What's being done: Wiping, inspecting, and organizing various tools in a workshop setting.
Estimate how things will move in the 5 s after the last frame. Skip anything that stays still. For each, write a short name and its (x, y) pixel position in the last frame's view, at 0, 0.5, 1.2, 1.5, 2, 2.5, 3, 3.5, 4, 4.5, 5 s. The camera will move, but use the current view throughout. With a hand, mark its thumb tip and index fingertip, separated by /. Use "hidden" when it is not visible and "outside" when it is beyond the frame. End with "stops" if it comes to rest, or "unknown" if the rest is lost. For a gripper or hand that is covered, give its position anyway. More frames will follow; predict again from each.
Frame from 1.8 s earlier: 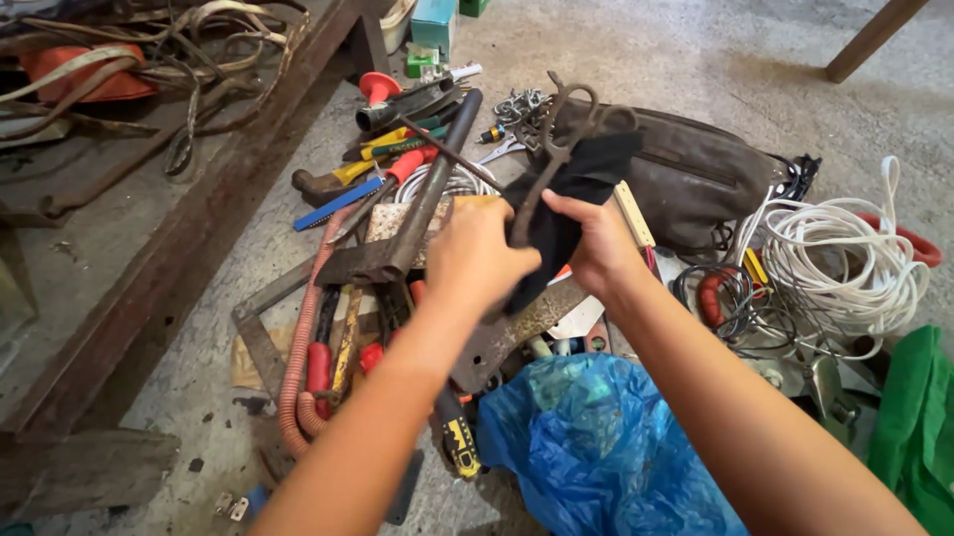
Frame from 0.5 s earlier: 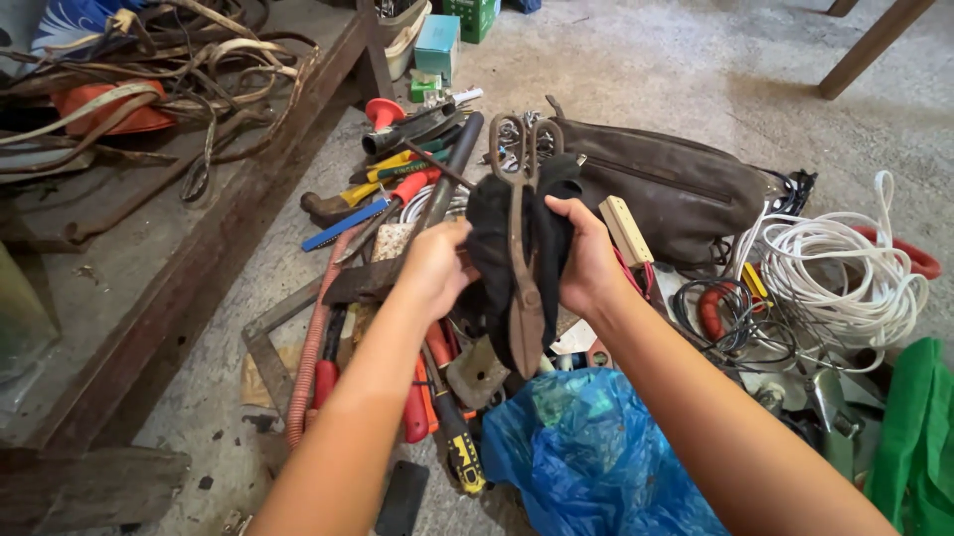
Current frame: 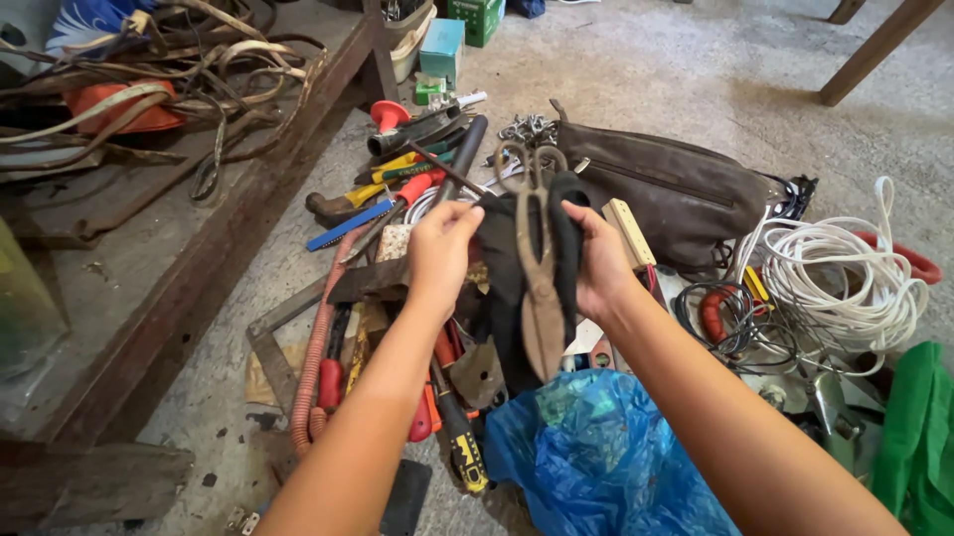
rusty metal shears: (537, 256) (518, 242) (516, 233) (469, 241) (477, 243) (500, 248) (459, 243) (444, 230) (454, 229) (390, 219) (423, 225)
black cloth: (522, 265) (509, 267) (509, 244) (482, 226) (483, 221) (498, 245) (497, 239) (527, 218) (490, 278) (520, 199) (510, 256)
left hand: (478, 211)/(480, 216) (477, 171)/(481, 172) (482, 193)/(496, 198) (440, 194)/(444, 206) (435, 189)/(446, 221) (398, 167)/(416, 177) (417, 162)/(454, 170) (376, 148)/(418, 154) (391, 137)/(436, 146) (302, 144)/(343, 151) (348, 161)/(393, 160)
right hand: (566, 201)/(535, 211) (542, 190)/(492, 213) (546, 170)/(509, 180) (496, 228)/(470, 201) (482, 205)/(466, 206) (520, 197)/(499, 218) (513, 200)/(473, 216) (554, 186)/(522, 199) (486, 233)/(480, 262) (574, 187)/(542, 194) (475, 236)/(489, 254)

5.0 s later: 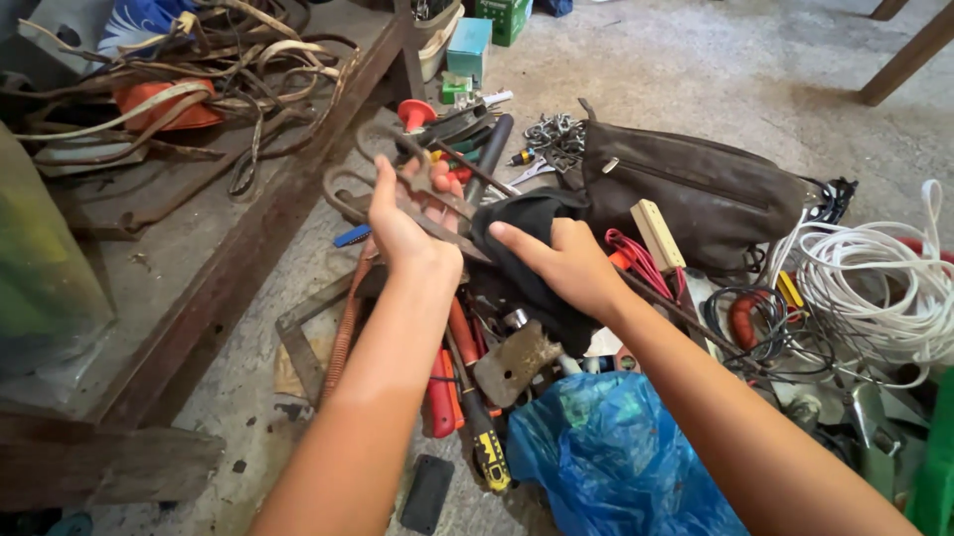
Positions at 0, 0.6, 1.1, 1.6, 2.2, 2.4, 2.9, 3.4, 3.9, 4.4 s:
rusty metal shears: (447, 223) (465, 231) (481, 251) (513, 262) (494, 234) (485, 224) (473, 241) (523, 284) (491, 299) (469, 300)
black cloth: (534, 256) (521, 287) (544, 241) (550, 232) (545, 206) (546, 189) (565, 185) (599, 215) (592, 208) (573, 262)
left hand: (375, 159)/(418, 159) (421, 153)/(467, 162) (453, 165)/(491, 180) (501, 178)/(494, 217) (479, 178)/(484, 216) (462, 164)/(480, 205) (464, 179)/(487, 208) (560, 207)/(555, 255) (546, 254)/(527, 292) (538, 264)/(522, 296)
right hand: (499, 235)/(513, 253) (491, 273)/(476, 257) (540, 206)/(524, 201) (517, 206)/(509, 190) (557, 172)/(521, 179) (576, 151)/(532, 157) (610, 134)/(547, 140) (604, 138)/(588, 170) (627, 145)/(589, 158) (570, 180)/(562, 215)

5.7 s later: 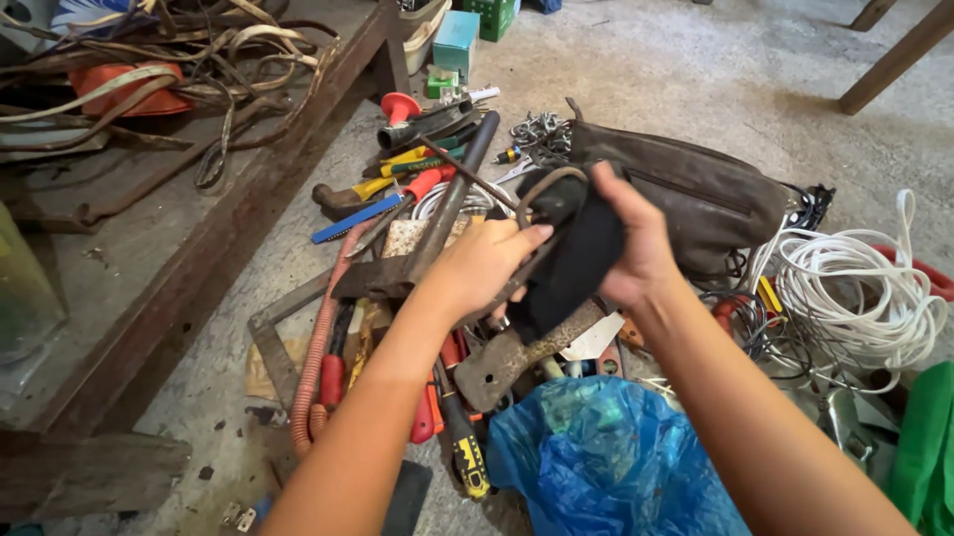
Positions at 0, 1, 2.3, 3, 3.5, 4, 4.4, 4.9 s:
rusty metal shears: (492, 283) (486, 249) (526, 233) (537, 263) (508, 248) (489, 239) (488, 241) (481, 239)
black cloth: (572, 256) (546, 228) (544, 263) (558, 297) (535, 293) (549, 279) (549, 285) (548, 263)
left hand: (546, 229)/(523, 272) (489, 167)/(509, 201) (530, 220)/(504, 240) (510, 202)/(515, 224) (525, 189)/(495, 179) (506, 175)/(468, 171) (481, 154)/(499, 175) (424, 127)/(465, 172)
right hand: (604, 166)/(567, 181) (571, 169)/(524, 186) (528, 230)/(532, 222) (540, 206)/(528, 248) (551, 205)/(501, 232) (520, 270)/(505, 246) (507, 237)/(497, 188) (537, 268)/(521, 253)

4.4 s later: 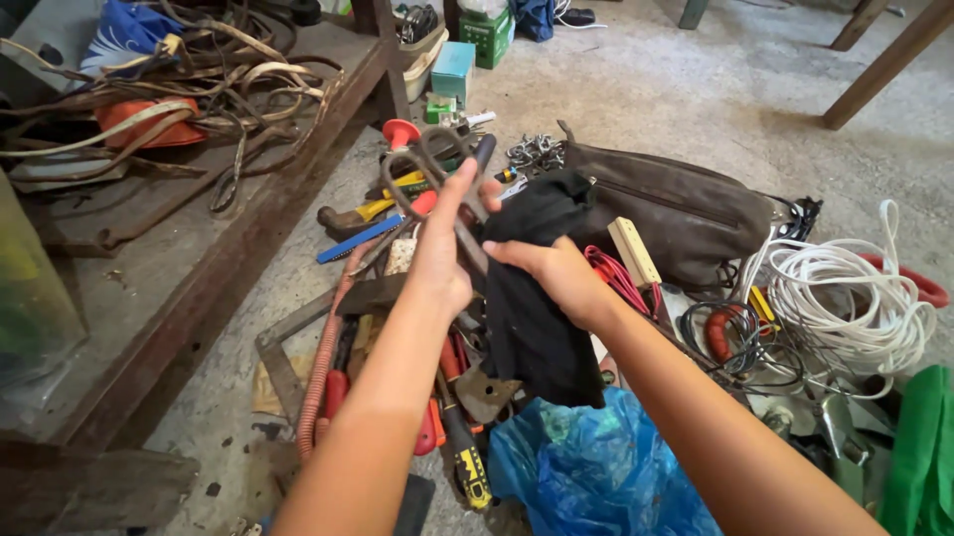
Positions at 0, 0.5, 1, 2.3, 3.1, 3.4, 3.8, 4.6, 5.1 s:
rusty metal shears: (477, 250) (469, 248) (437, 236) (491, 260) (518, 272) (497, 297) (493, 308) (490, 265) (479, 241)
black cloth: (537, 290) (537, 270) (545, 250) (570, 213) (605, 221) (615, 266) (608, 277) (582, 245) (602, 170)
left hand: (466, 168)/(484, 187) (410, 144)/(452, 185) (351, 152)/(400, 172) (529, 260)/(519, 270) (556, 297)/(537, 304) (532, 344)/(505, 337) (518, 357)/(498, 346) (516, 291)/(502, 277) (535, 259)/(533, 253)
right hand: (494, 245)/(484, 199) (526, 275)/(511, 261) (576, 268)/(540, 250) (585, 237)/(540, 209) (576, 187)/(576, 183) (604, 181)/(578, 205) (571, 198)/(561, 243) (601, 163)/(560, 180) (604, 117)/(593, 132)

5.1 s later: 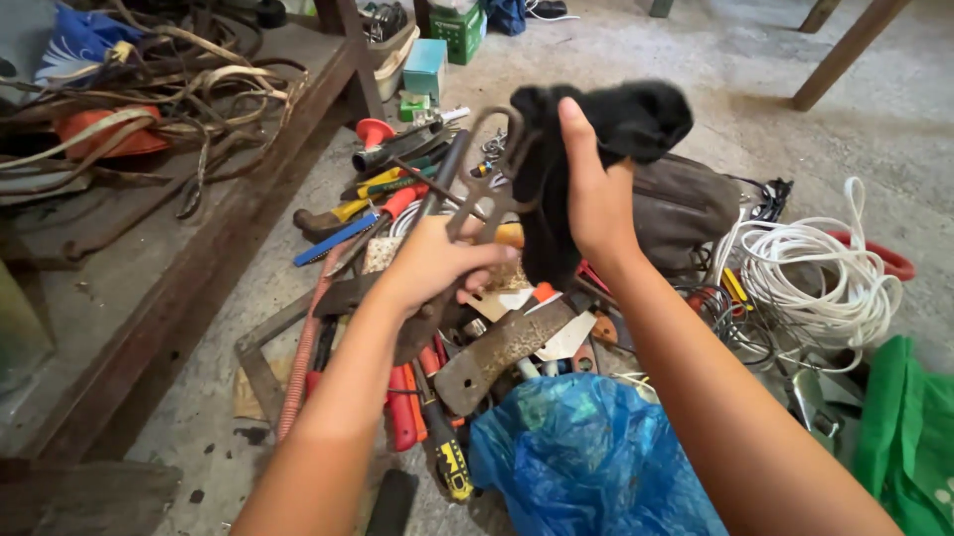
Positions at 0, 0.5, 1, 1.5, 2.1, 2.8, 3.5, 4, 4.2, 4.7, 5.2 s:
rusty metal shears: (455, 241) (416, 228) (406, 237) (396, 247) (403, 234) outside hidden hidden hidden hidden hidden
black cloth: (574, 164) (481, 285) (496, 262) (543, 285) (533, 327) (533, 327) hidden hidden hidden hidden hidden
left hand: (512, 257)/(510, 251) (428, 188)/(427, 197) (411, 197)/(434, 226) (405, 209)/(416, 231) (409, 194)/(413, 213) outside unknown
right hand: (572, 111)/(563, 126) (464, 231)/(447, 247) (481, 214)/(478, 243) (503, 263)/(550, 278) (457, 290)/(453, 276) outside unknown

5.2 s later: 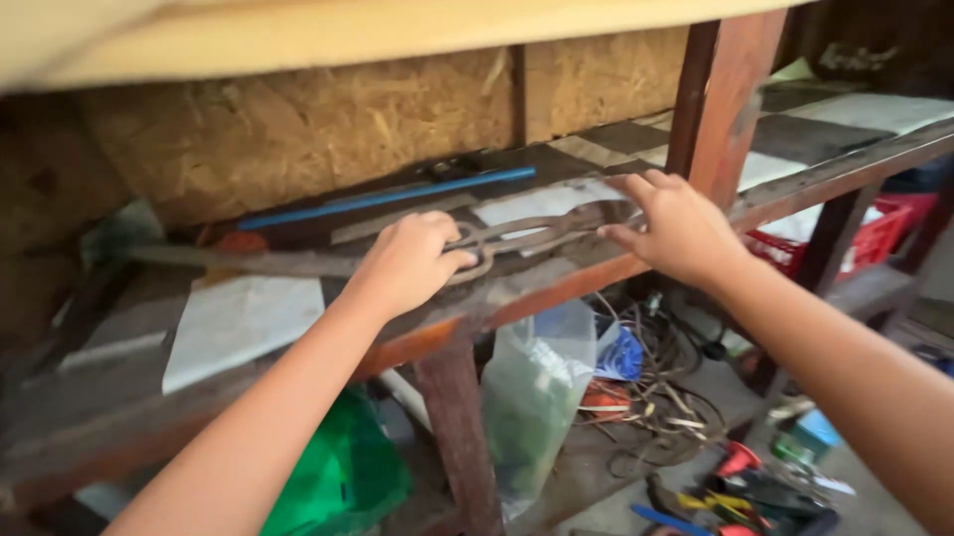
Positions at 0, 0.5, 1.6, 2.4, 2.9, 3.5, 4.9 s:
rusty metal shears: (529, 235) (506, 166) (528, 130) hidden hidden hidden hidden
left hand: (472, 259)/(454, 245) (468, 198)/(441, 222) (506, 151)/(486, 153) (523, 129)/(511, 112) (519, 157)/(511, 141) (525, 157)/(521, 140) (700, 526)/(704, 524)
right hand: (605, 233)/(614, 182) (702, 162)/(711, 131) (582, 122)/(583, 105) (582, 119)/(599, 103) (592, 113)/(608, 100) (595, 123)/(596, 116) outside

